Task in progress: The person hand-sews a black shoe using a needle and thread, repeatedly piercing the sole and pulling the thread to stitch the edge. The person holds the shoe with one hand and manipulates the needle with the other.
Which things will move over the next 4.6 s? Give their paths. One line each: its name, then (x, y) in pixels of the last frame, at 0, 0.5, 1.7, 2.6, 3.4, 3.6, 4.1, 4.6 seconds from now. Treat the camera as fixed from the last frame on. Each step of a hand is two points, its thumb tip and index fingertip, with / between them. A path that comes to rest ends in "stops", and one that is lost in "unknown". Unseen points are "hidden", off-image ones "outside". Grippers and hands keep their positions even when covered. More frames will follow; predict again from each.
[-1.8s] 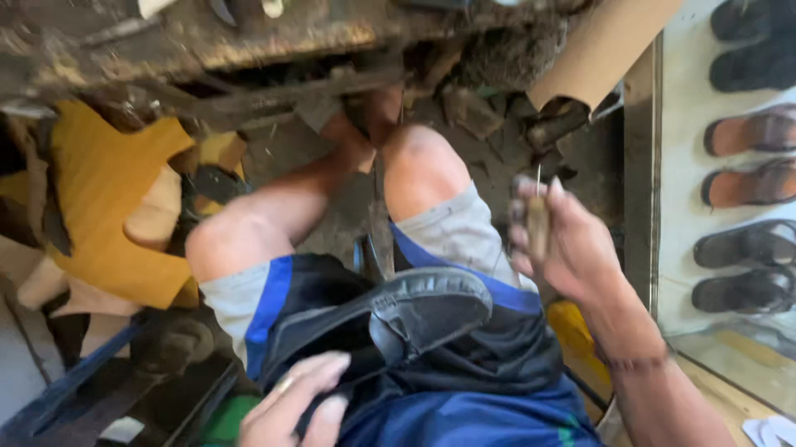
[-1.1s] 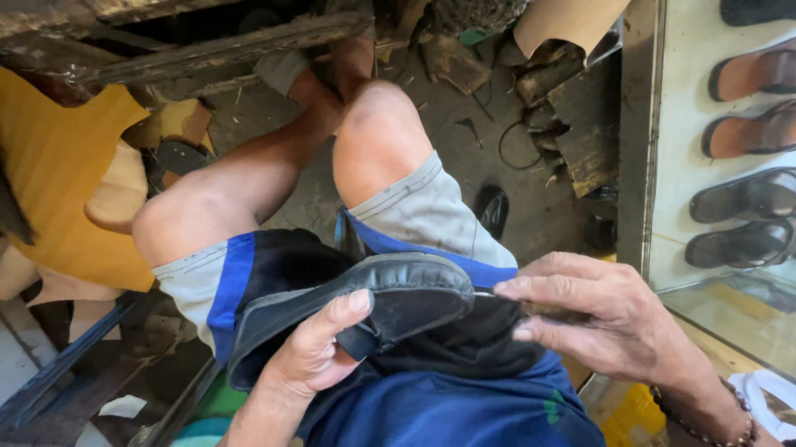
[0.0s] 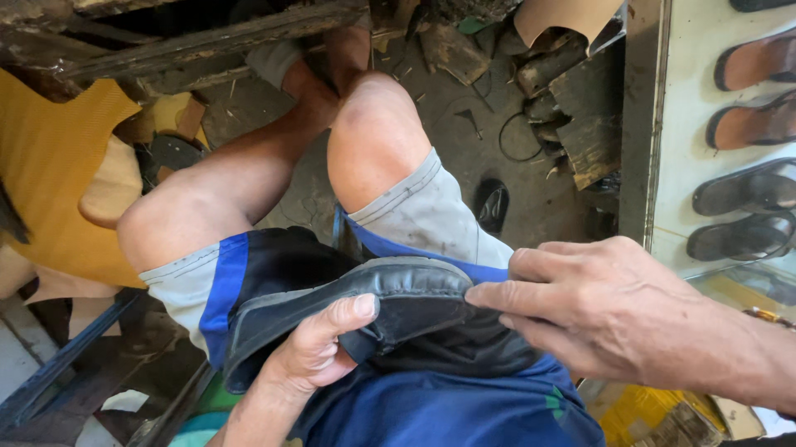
black leather loafer: (348, 318) (338, 310) (332, 305) (340, 296) (333, 295) stops
wooden-handled stitching awl: (520, 313) hidden (493, 272) (499, 262) (494, 291) (494, 292) (500, 296) (494, 316)
left hand: (371, 302)/(418, 284) (373, 311)/(411, 288) (439, 302)/(449, 291) (443, 305)/(445, 283) (437, 300)/(440, 278) (438, 299)/(442, 283) (433, 297)/(435, 279) (428, 298)/(429, 280)
right hand: (507, 323)/(474, 292) (485, 321)/(461, 288) (498, 295)/(464, 296) (495, 301)/(467, 296) (482, 314)/(448, 301) (479, 317)/(450, 305) (478, 323)/(458, 310) (473, 323)/(448, 312)

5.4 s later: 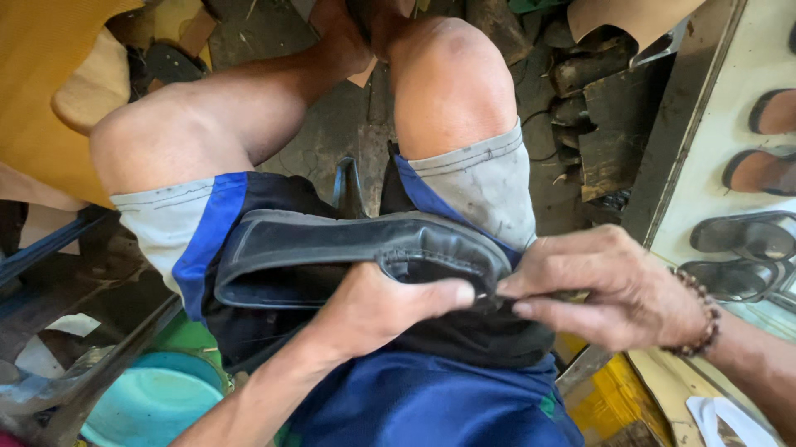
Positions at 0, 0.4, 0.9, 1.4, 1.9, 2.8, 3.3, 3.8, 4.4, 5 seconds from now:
black leather loafer: (358, 258) (364, 272) (370, 272) (373, 272) (376, 266) (380, 265) (379, 272) (369, 269) (393, 273) (393, 273)
wooden-handled stitching awl: (547, 297) (554, 283) (559, 279) (563, 281) (566, 270) (578, 270) (621, 277) (564, 277) (566, 279) (544, 278)
thin dark sewing thread: hidden hidden (487, 349) (509, 303) (513, 298) hidden hidden hidden hidden hidden
left hand: (471, 290)/(484, 264) (487, 362)/(457, 317) (456, 392)/(454, 410) (488, 311)/(503, 296) (493, 315)/(508, 304) (475, 309)/(496, 289) (475, 305)/(495, 288) (478, 305)/(490, 288) (488, 62)/(501, 18) outside
right hand: (519, 315)/(497, 296) (529, 302)/(517, 290) (526, 303)/(525, 284) (524, 302)/(535, 281) (521, 294)/(553, 268) (515, 287)/(551, 257) (571, 260)/(584, 276) (503, 289)/(523, 276) (568, 264)/(556, 263) (520, 265)/(508, 238)

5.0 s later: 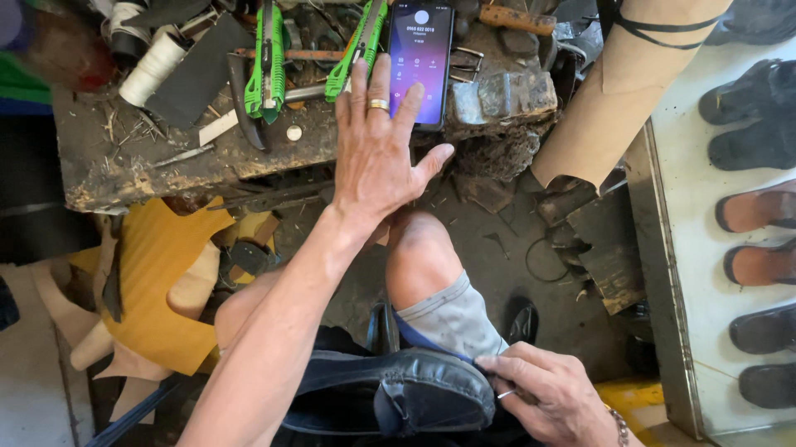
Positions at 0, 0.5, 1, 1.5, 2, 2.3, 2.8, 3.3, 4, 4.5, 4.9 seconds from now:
black leather loafer: (379, 392) (379, 392) (385, 391) (389, 389) (391, 393) (390, 391) (394, 392) (384, 395) (386, 401) (385, 406) (397, 399)
wooden-handled stitching awl: (517, 392) (588, 313) (569, 346) (541, 397) (547, 401) (582, 392) (602, 387) (593, 392) (636, 348) (666, 364) (682, 373)
thin dark sewing thread: hidden (544, 339) (534, 354) (520, 374) (501, 404) (520, 401) (530, 391) (526, 393) (551, 395) (599, 386) (582, 373)
left hand: (452, 148)/(420, 81) (411, 216)/(404, 188) (464, 439)/(450, 400) (458, 420)/(465, 398) (459, 416)/(461, 400) (457, 413)/(458, 399) (458, 404)/(464, 392) (455, 403)/(459, 384) (503, 398)/(494, 383) (495, 391)/(483, 380) (512, 440)/(477, 379)
right hand: (497, 383)/(481, 361) (567, 316)/(565, 315) (629, 407)/(645, 412) (496, 435)/(500, 359) (507, 423)/(514, 407) (546, 408)/(546, 406) (558, 379)/(562, 381) (554, 389)/(558, 397) (625, 347)/(618, 364) outside (682, 329)/(681, 342)

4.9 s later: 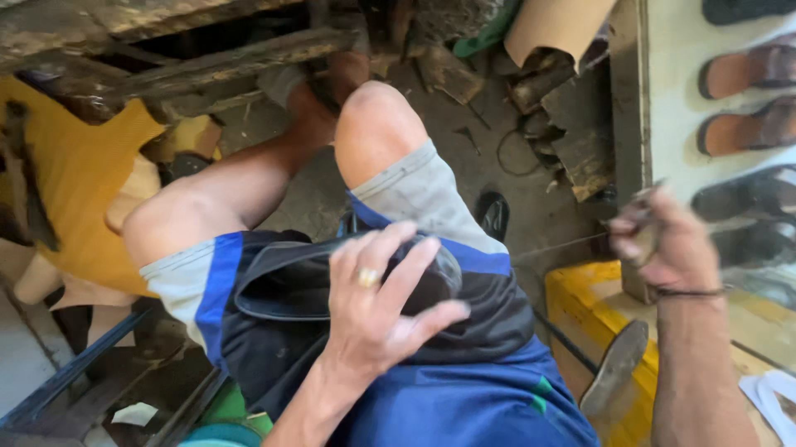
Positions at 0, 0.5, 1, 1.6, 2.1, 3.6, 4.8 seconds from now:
black leather loafer: (345, 279) (348, 275) (343, 270) (357, 273) (360, 269) (336, 274) (337, 269)
wooden-handled stitching awl: (647, 233) (504, 278) (488, 266) (504, 263) (520, 294) (507, 303) (503, 279)
thin dark sewing thread: (547, 247) (502, 264) (430, 290) hidden hidden hidden hidden
left hand: (469, 305)/(430, 247) (421, 285)/(424, 277) (399, 305)/(420, 304) (362, 258)/(397, 258) (360, 246)/(403, 243) (384, 272)/(427, 255) (394, 282)/(432, 249)
right hand: (653, 189)/(650, 203) (450, 309)/(466, 258) (435, 286)/(481, 278) (454, 302)/(471, 240) (514, 322)/(502, 280) (487, 306)/(459, 265) (476, 288)/(460, 270)

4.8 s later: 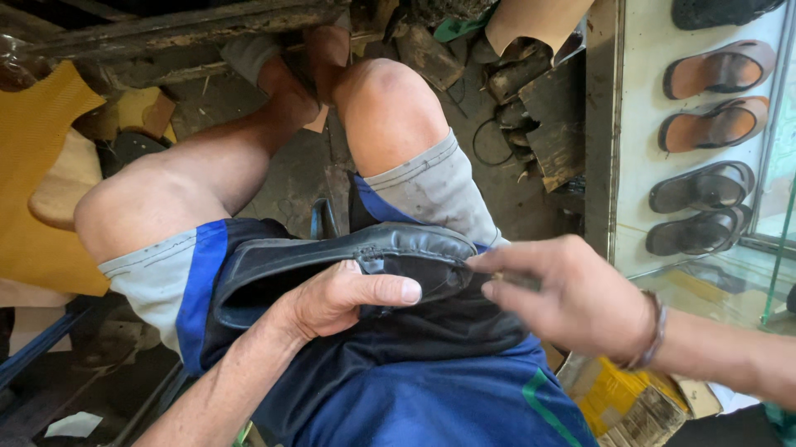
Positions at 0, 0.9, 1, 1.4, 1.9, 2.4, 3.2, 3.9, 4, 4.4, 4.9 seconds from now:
wooden-handled stitching awl: (516, 279) (517, 258) (517, 258) (517, 264) (533, 282) (529, 276) (532, 284) (531, 286) hidden hidden hidden
left hand: (416, 288)/(448, 250) (454, 293)/(407, 256) (458, 290)/(411, 253) (463, 284)/(412, 253) (462, 288)/(406, 258) (457, 287)/(402, 264) (465, 302)/(464, 298) (469, 296)/(465, 303) (466, 294)/(462, 302) (459, 291)/(459, 299) (457, 291)/(453, 304)
right hand: (488, 289)/(469, 270) (524, 276)/(488, 269) (524, 278)/(491, 270) (532, 273)/(495, 275) (530, 301)/(487, 280) (515, 299)/(483, 286) (519, 304)/(485, 290) (505, 311)/(481, 299) (512, 310)/(478, 292) (508, 313)/(473, 290) (495, 304)/(473, 295)

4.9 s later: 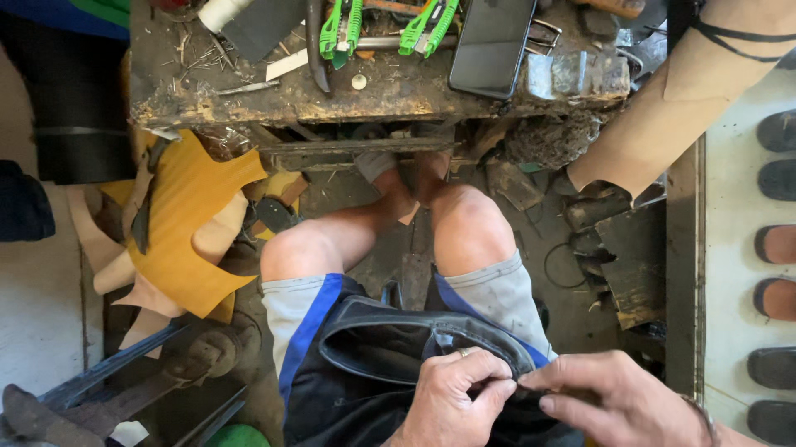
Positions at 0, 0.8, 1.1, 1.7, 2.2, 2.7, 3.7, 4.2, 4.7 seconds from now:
black leather loafer: (423, 349) (422, 349) (419, 345) (427, 332) (431, 332) stops
wooden-handled stitching awl: hidden (557, 390) (566, 368) (570, 339) (565, 351) (574, 356) (606, 367) (607, 364) (583, 352)
left hand: (509, 381)/(504, 390) (507, 379)/(503, 385) (494, 380)/(493, 365) (500, 349)/(497, 345) (499, 366)/(503, 362) (505, 377)/(512, 343) (492, 357)/(518, 343) (509, 359)/(519, 339) (501, 352)/(514, 335)
right hand: (543, 405)/(524, 392) (538, 404)/(520, 387) (549, 391)/(525, 373) (551, 352)/(532, 340) (547, 354)/(534, 344) (538, 355)/(550, 342) (561, 381)/(578, 335) (585, 345)/(579, 346) (543, 324)/(540, 319)

